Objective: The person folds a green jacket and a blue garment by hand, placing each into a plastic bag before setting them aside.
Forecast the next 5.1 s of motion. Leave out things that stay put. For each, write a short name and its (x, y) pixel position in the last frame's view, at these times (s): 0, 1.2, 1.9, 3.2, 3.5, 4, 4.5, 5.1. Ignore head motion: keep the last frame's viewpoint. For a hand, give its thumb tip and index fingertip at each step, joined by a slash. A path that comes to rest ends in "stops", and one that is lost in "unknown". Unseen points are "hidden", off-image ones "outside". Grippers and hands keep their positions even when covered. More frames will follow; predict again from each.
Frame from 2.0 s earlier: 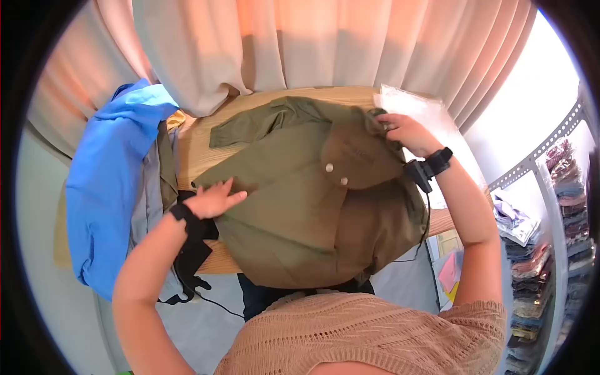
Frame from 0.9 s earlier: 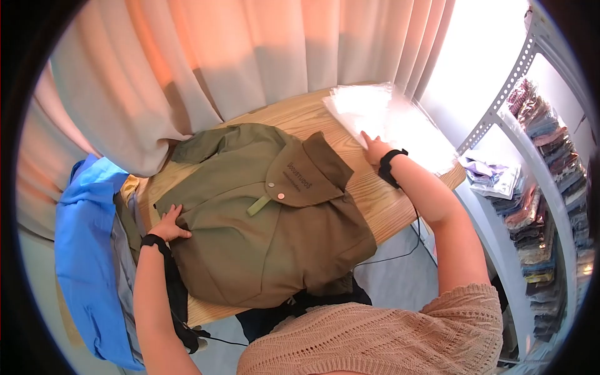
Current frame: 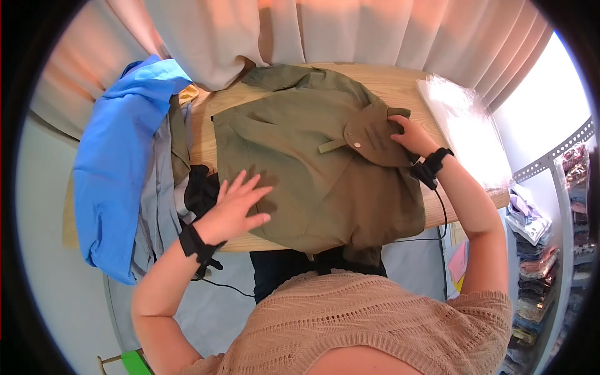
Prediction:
olive green jacket: (314, 169) (318, 154) (323, 146) (350, 164) (355, 155) (351, 172) (351, 182) (360, 184)
left hand: (263, 219)/(266, 189) (299, 239)/(299, 210) (300, 237)/(299, 208) (284, 234)/(293, 224) (280, 188)/(283, 176) (250, 206)/(246, 196) (254, 246)/(245, 217) (232, 218)/(233, 212)
right hand: (393, 132)/(394, 116) (347, 76)/(354, 80) (371, 52)/(376, 54) (431, 206)/(422, 192) (436, 196)/(418, 185) (440, 216)/(428, 204) (398, 272)/(396, 258) (480, 213)/(469, 202)

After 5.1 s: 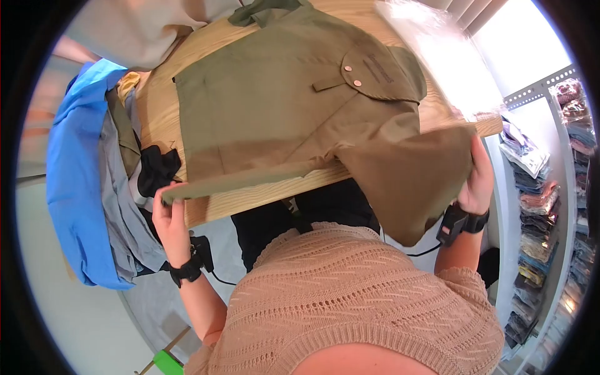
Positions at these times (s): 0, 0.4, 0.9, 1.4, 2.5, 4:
olive green jacket: (300, 117) (288, 97) (298, 108) (294, 111) (309, 118) (283, 123)
left hand: (177, 194)/(178, 186) (185, 150)/(170, 140) (186, 166)/(185, 170) (178, 154)/(167, 134) (194, 60)/(192, 50) (183, 190)/(189, 178)
right hand: (472, 139)/(456, 125) (414, 67)/(409, 58) (407, 114)/(417, 122) (352, 131)/(352, 113) (404, 133)/(408, 124) (414, 145)/(412, 137)

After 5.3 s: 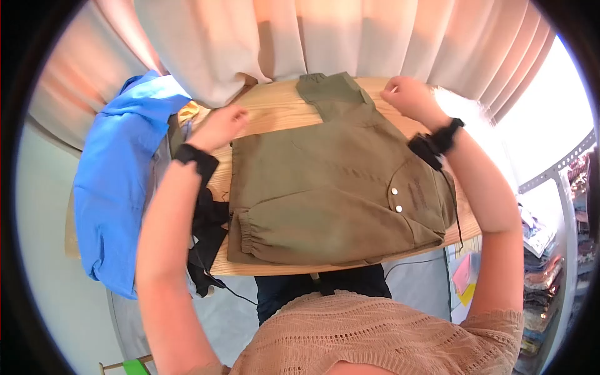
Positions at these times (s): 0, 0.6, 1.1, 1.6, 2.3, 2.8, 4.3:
olive green jacket: (337, 192) (330, 192) (333, 211) (343, 207) (352, 211) (349, 210) (357, 211)
left hand: (244, 120)/(243, 114) (246, 143)/(253, 136) (239, 194)/(252, 187) (292, 171)/(322, 145) (364, 196)/(395, 197) (372, 194)/(402, 188) (337, 283)/(353, 266)
right hand: (386, 92)/(391, 94) (371, 95)/(374, 97) (413, 188)/(417, 192) (406, 181)/(410, 178) (429, 171)/(420, 158) (422, 166)/(418, 153) (425, 167)/(418, 159)

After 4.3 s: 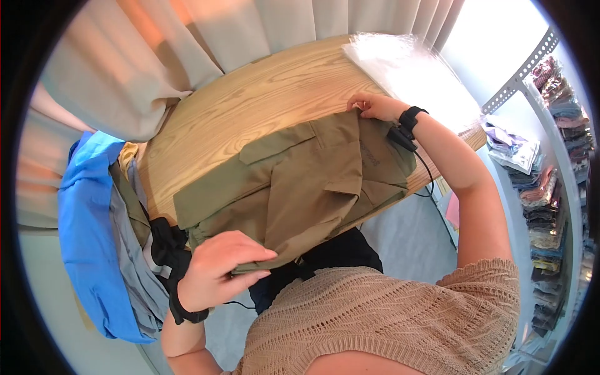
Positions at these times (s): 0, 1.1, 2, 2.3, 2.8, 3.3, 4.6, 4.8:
olive green jacket: (300, 187) (287, 191) (277, 198) (278, 196) (284, 195) (278, 207) (318, 183) (319, 184)
black garment: (167, 244) (167, 244) (175, 267) (170, 248) stops
left hand: (269, 278)/(273, 257) (194, 201)/(185, 192) (173, 243)/(167, 228) (183, 218)/(167, 201) (204, 218)/(209, 209) (195, 232)/(190, 213) (279, 221)/(278, 184) (296, 232)/(294, 184)
right hand: (362, 118)/(350, 112) (351, 112)/(354, 112) (285, 226)/(271, 201) (286, 227)/(272, 202) (289, 226)/(276, 203) (272, 236)/(265, 203) (324, 198)/(307, 190) (335, 194)/(318, 188)

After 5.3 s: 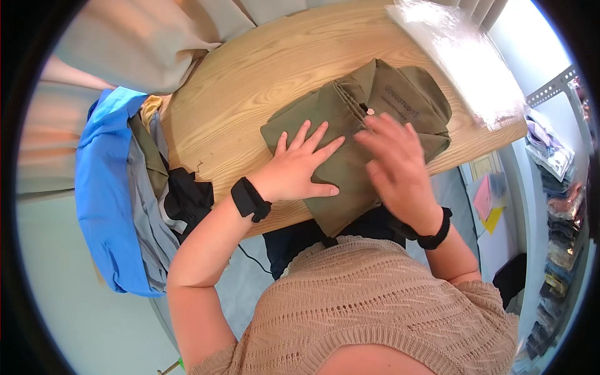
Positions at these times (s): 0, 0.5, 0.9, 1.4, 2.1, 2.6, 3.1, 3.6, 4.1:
olive green jacket: (356, 141) (352, 139) (340, 140) (378, 116) (370, 134) (369, 138) (374, 101) (360, 138) (363, 139)
left hand: (331, 193)/(339, 138) (286, 158)/(297, 157) (277, 142)/(288, 137) (368, 125)/(369, 97) (370, 155)/(363, 120) (326, 107)/(329, 108) (328, 156)/(342, 123) (349, 180)/(367, 137) (367, 204)/(393, 175)
right hand: (374, 163)/(364, 138) (356, 185)/(347, 155) (359, 200)/(355, 159) (409, 137)/(389, 129) (432, 159)/(448, 136) (391, 172)/(395, 144) (424, 127)/(412, 113) (410, 135)/(393, 125) (401, 142)/(392, 128)

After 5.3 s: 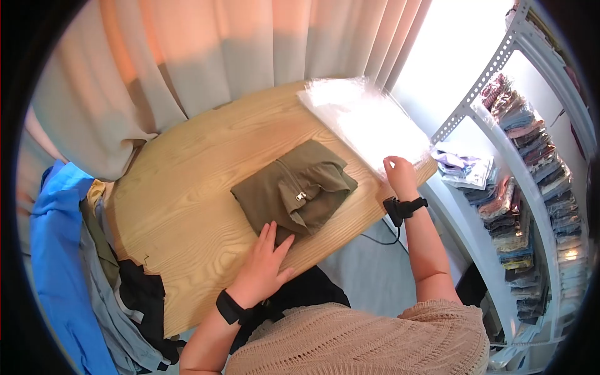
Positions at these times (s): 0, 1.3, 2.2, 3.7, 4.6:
olive green jacket: (295, 190) (295, 190) (314, 182) (246, 230) (208, 245)
clear plastic bag: (375, 131) (223, 228) (205, 227) (166, 246) (166, 262)
left hand: (291, 271)/(290, 237) (179, 264)/(162, 242) (222, 295)/(214, 269) (208, 279)/(196, 245) (248, 275)/(240, 269)
right hand: (384, 161)/(389, 156) (345, 200)/(342, 195) (337, 194)/(327, 182) (272, 221)/(252, 221) (233, 250)/(223, 253)

